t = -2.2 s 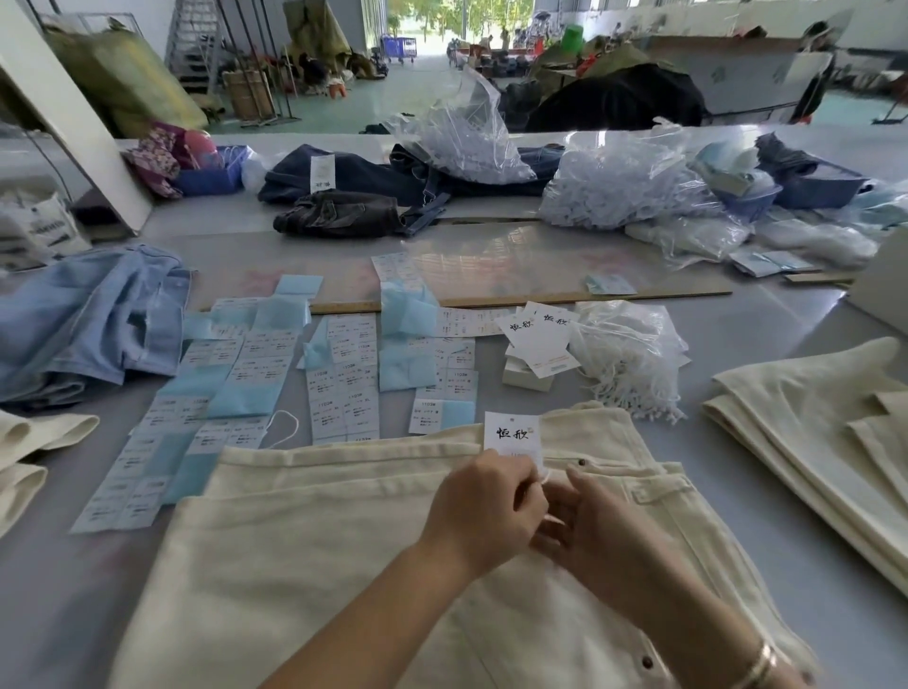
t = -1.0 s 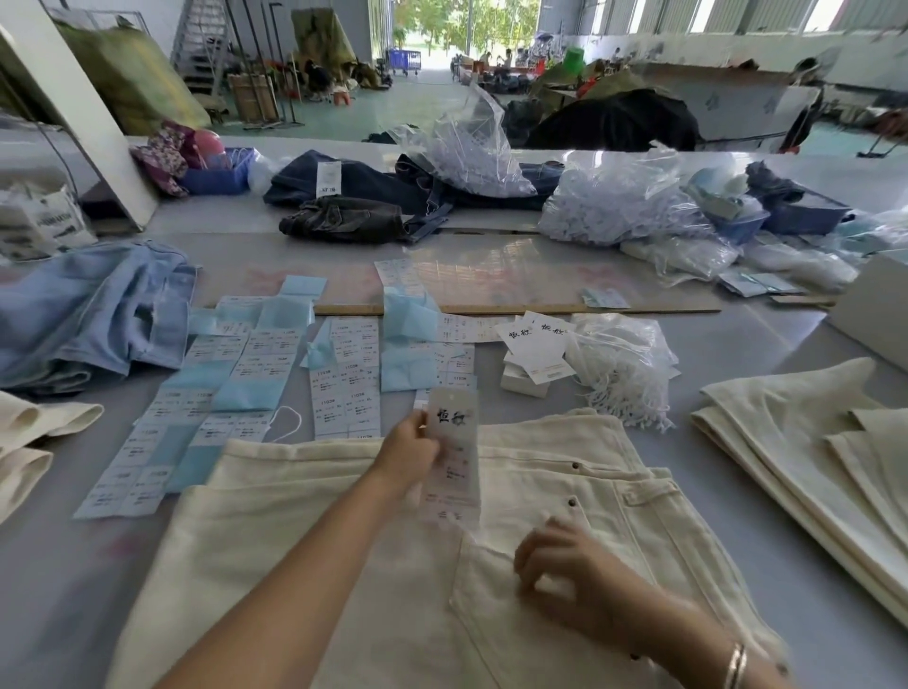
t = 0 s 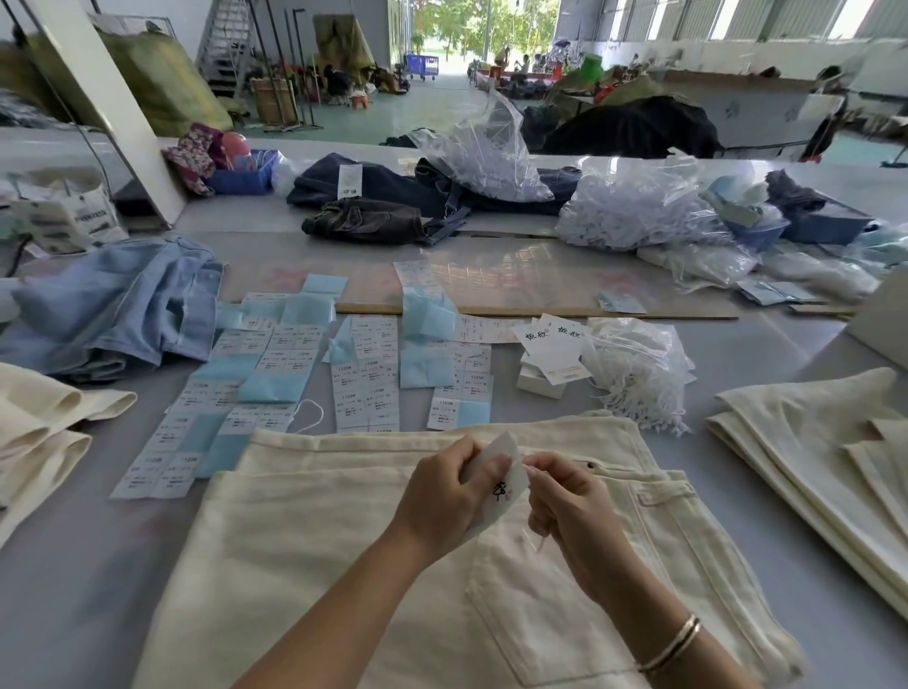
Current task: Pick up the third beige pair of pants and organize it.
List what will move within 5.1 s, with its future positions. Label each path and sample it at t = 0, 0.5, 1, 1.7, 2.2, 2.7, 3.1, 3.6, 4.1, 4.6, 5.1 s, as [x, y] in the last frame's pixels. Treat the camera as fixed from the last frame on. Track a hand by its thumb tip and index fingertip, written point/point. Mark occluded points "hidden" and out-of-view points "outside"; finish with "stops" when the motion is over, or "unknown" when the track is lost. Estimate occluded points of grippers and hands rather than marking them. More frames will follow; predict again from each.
beige pants: [454, 568] [454, 568] [454, 568] [445, 561] [446, 557] [439, 545] [455, 545] [453, 555] stops
white hang tag: [495, 483] [498, 507] [509, 526] [646, 558] [651, 561] [635, 558] [623, 553] [604, 526] [660, 577] [627, 560] [614, 528]
white tag string: [538, 519] [544, 522] [537, 478] [682, 507] [668, 493] [651, 483] [655, 468] [652, 471] [666, 476] [618, 488] [634, 459]
left hand: [507, 453]/[489, 479] [505, 464]/[500, 446] [505, 460]/[506, 473] [653, 488]/[641, 480] [660, 482]/[652, 481] [640, 475]/[642, 478] [634, 447]/[643, 452] [625, 448]/[633, 445] [649, 490]/[653, 477] [610, 496]/[613, 476] [605, 460]/[611, 439]
right hand: [518, 470]/[510, 476] [520, 476]/[512, 485] [573, 480]/[565, 471] [699, 511]/[693, 522] [670, 497]/[671, 515] [650, 484]/[647, 488] [677, 489]/[655, 469] [680, 476]/[677, 459] [680, 468]/[679, 455] [625, 503]/[621, 477] [661, 448]/[654, 433]

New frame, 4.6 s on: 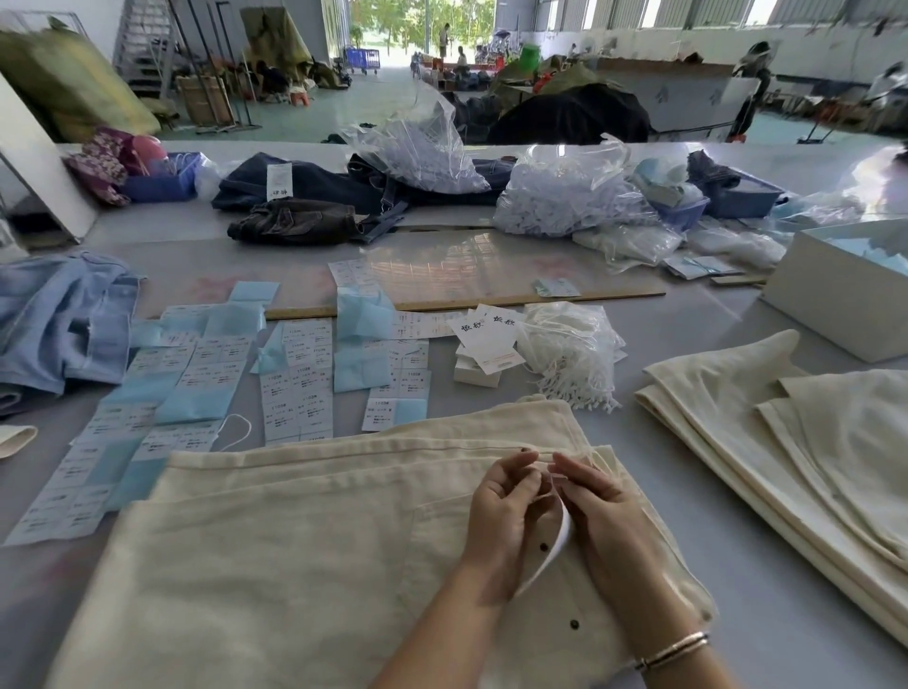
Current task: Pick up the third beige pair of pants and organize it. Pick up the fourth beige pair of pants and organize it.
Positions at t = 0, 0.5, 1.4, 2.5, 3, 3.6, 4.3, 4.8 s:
beige pants: [369, 557] [369, 557] [369, 557] [396, 596] outside hidden hidden hidden
white hang tag: [553, 540] [536, 511] [525, 553] [514, 553] [500, 563] hidden hidden hidden
white tag string: [546, 470] [556, 441] [531, 454] hidden hidden hidden hidden hidden
left hand: [539, 479]/[541, 459] [530, 445]/[534, 423] [535, 468]/[527, 450] [132, 600]/[91, 599] [138, 536]/[194, 516] unknown
right hand: [553, 484]/[548, 459] [581, 427]/[572, 414] [539, 455]/[534, 443] [553, 469]/[540, 453] [220, 522]/[163, 443] unknown

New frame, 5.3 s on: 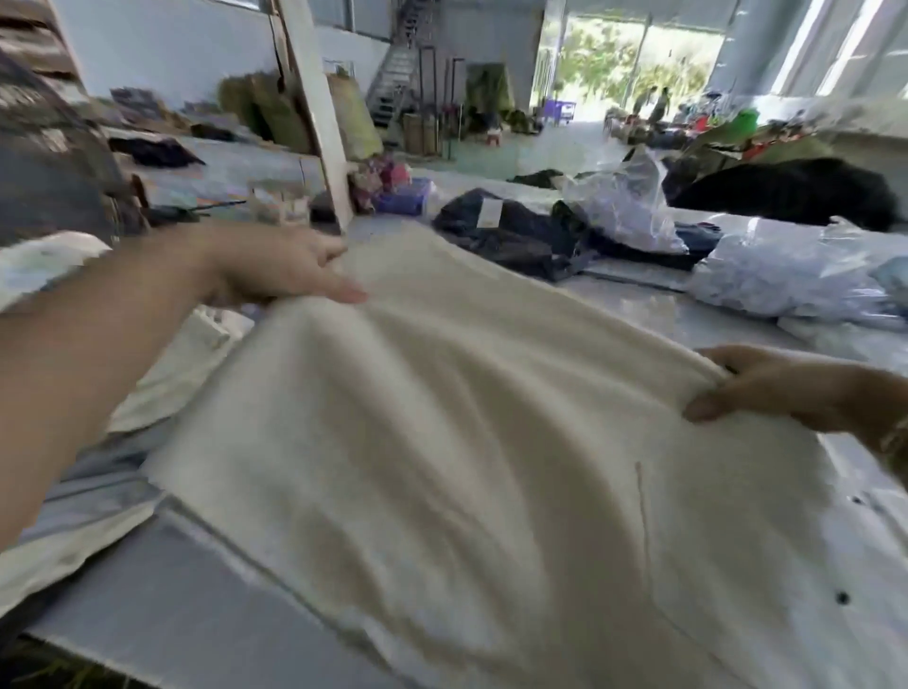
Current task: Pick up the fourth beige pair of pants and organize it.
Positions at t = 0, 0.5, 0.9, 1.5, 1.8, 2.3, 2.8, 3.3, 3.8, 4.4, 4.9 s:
beige pants: hidden [533, 582] [546, 577] [460, 565] [460, 569] [456, 566] [459, 565] [460, 566] [557, 587] [545, 567] [545, 567]

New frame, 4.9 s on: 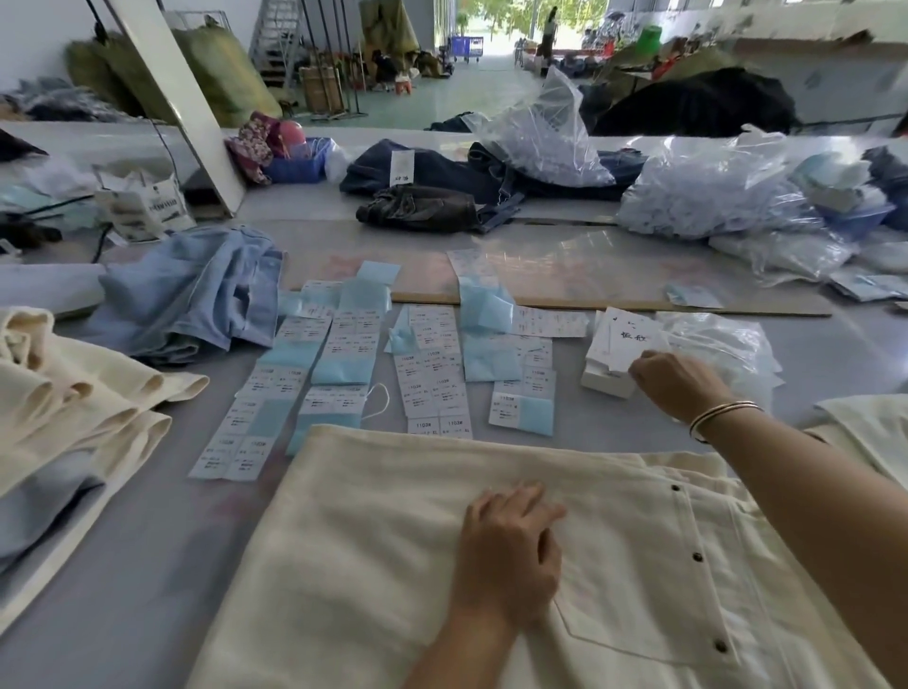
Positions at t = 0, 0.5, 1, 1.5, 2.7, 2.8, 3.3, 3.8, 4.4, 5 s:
white hang tag: [634, 344] [496, 479] [522, 474] [526, 470] [516, 466] [493, 454] [466, 446] [541, 497] [539, 500] [553, 471]
small white sticker label: [505, 409] [505, 409] [505, 409] [505, 409] [511, 402] [513, 400] [540, 386] [579, 470] [539, 512] [545, 482]
blue-backed sticker sheet: [525, 391] [525, 391] [524, 377] [519, 377] [517, 374] [520, 372] [525, 387] stops
left hand: [556, 547]/[571, 518] [483, 447]/[496, 445] [528, 445]/[531, 416] [526, 443]/[522, 446] [518, 437]/[526, 421] [493, 412]/[503, 405] [491, 417]/[493, 441] [504, 473]/[525, 472] [513, 468]/[527, 461] [547, 447]/[545, 433]
right hand: [642, 364]/[640, 372] [518, 541]/[519, 538] [531, 402]/[534, 391] [516, 398]/[516, 390] [523, 392]/[523, 390] [519, 398]/[520, 399] [566, 381]/[564, 380] [590, 455]/[593, 437] [535, 476]/[550, 439] [544, 531]/[551, 449]

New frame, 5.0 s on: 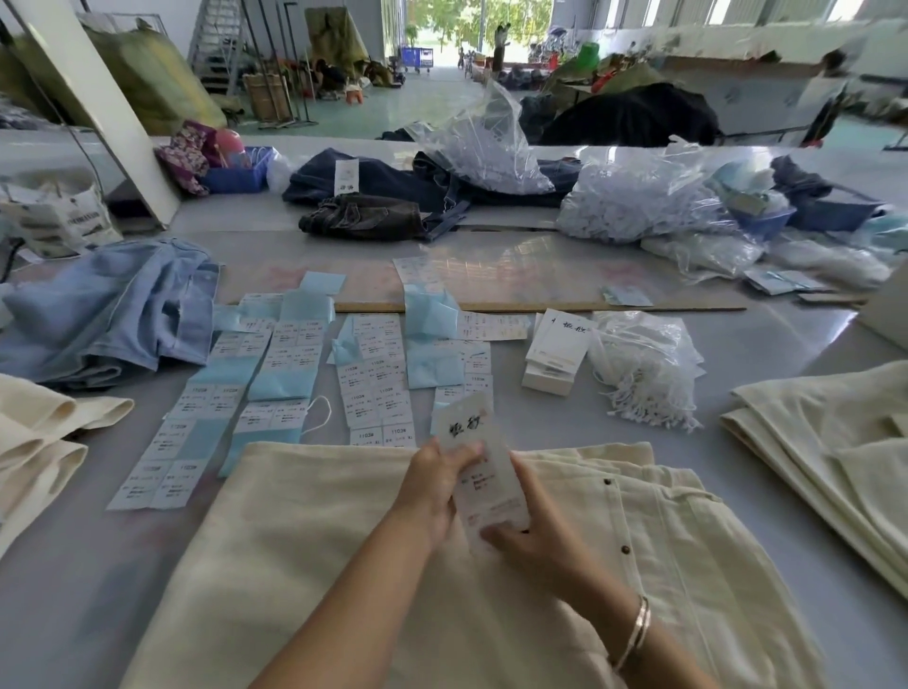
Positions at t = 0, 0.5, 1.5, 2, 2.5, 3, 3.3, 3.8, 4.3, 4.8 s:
white hang tag: [481, 472] [488, 496] [490, 496] [490, 496] [490, 495] [491, 495] [475, 514] [402, 557] [372, 580] [476, 519]
small white sticker label: [482, 483] [491, 505] [491, 503] [491, 503] [491, 503] [491, 502] [470, 521] hidden hidden hidden
white tag string: hidden hidden hidden hidden hidden [634, 369] [567, 432] [494, 504] [473, 470] [485, 481]
left hand: [484, 448]/[483, 435] [488, 463]/[469, 429] [488, 464]/[471, 431] [489, 464]/[474, 433] [490, 463]/[470, 430] [489, 462]/[473, 431] [493, 482]/[486, 446] [484, 517]/[473, 478] [448, 473]/[456, 487] [464, 491]/[482, 487]
right hand: [482, 531]/[487, 450] [634, 366]/[623, 366] [623, 359]/[620, 359] [621, 349]/[621, 353] [622, 355]/[639, 373] [649, 370]/[621, 356] [562, 427]/[534, 422] [504, 508]/[497, 498] [483, 475]/[476, 477] [472, 496]/[467, 491]

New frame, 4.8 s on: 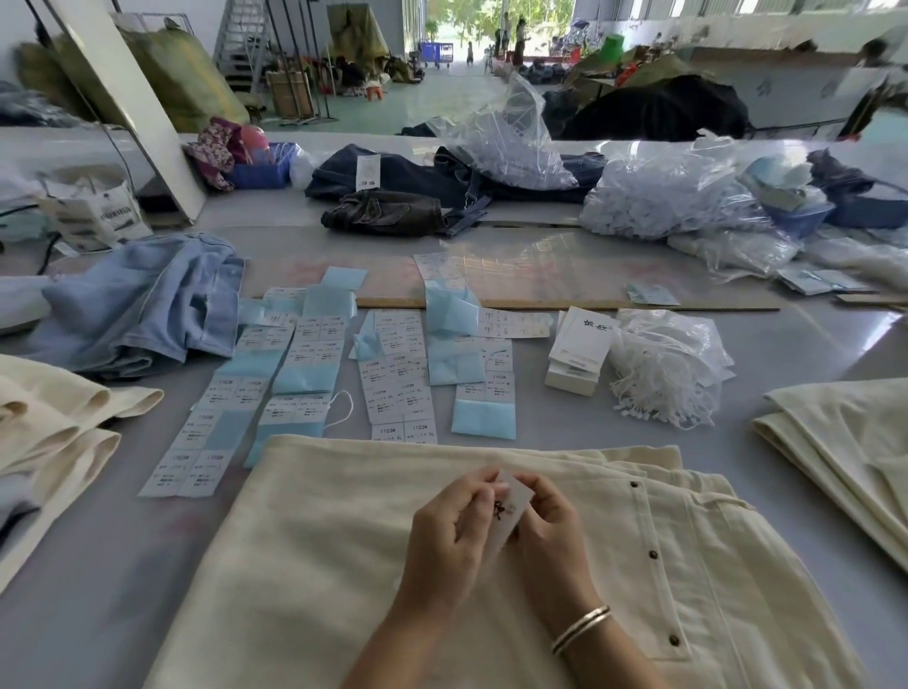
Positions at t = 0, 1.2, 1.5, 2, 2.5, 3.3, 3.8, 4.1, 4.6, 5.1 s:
beige pants: [490, 571] [490, 571] [490, 571] [490, 571] [490, 571] [463, 571] [443, 562] stops
white hang tag: [499, 519] [486, 553] [481, 559] [451, 564] [477, 569] [682, 591] [684, 605] [672, 607] [671, 610] [695, 625]
small white sticker label: hidden hidden hidden [450, 571] [471, 572] [677, 590] [676, 601] [666, 600] [675, 606] [693, 620]
white tag string: [508, 480] [504, 494] [497, 493] [479, 492] [517, 495] [712, 504] [725, 516] [711, 507] [697, 501] [705, 500]
left hand: [488, 490]/[506, 487] [483, 499]/[492, 487] [483, 498]/[487, 485] [426, 480]/[435, 483] [486, 480]/[494, 491] [653, 514]/[665, 485] [725, 498]/[704, 485] [707, 475]/[697, 484] [701, 475]/[700, 495] [701, 491]/[702, 485]
right hand: [494, 494]/[490, 490] [492, 513]/[492, 504] [509, 506]/[517, 488] [512, 506]/[503, 491] [544, 502]/[535, 489] [739, 522]/[732, 522] [724, 520]/[722, 517] [716, 525]/[716, 524] [697, 510]/[711, 529] [708, 500]/[707, 497]

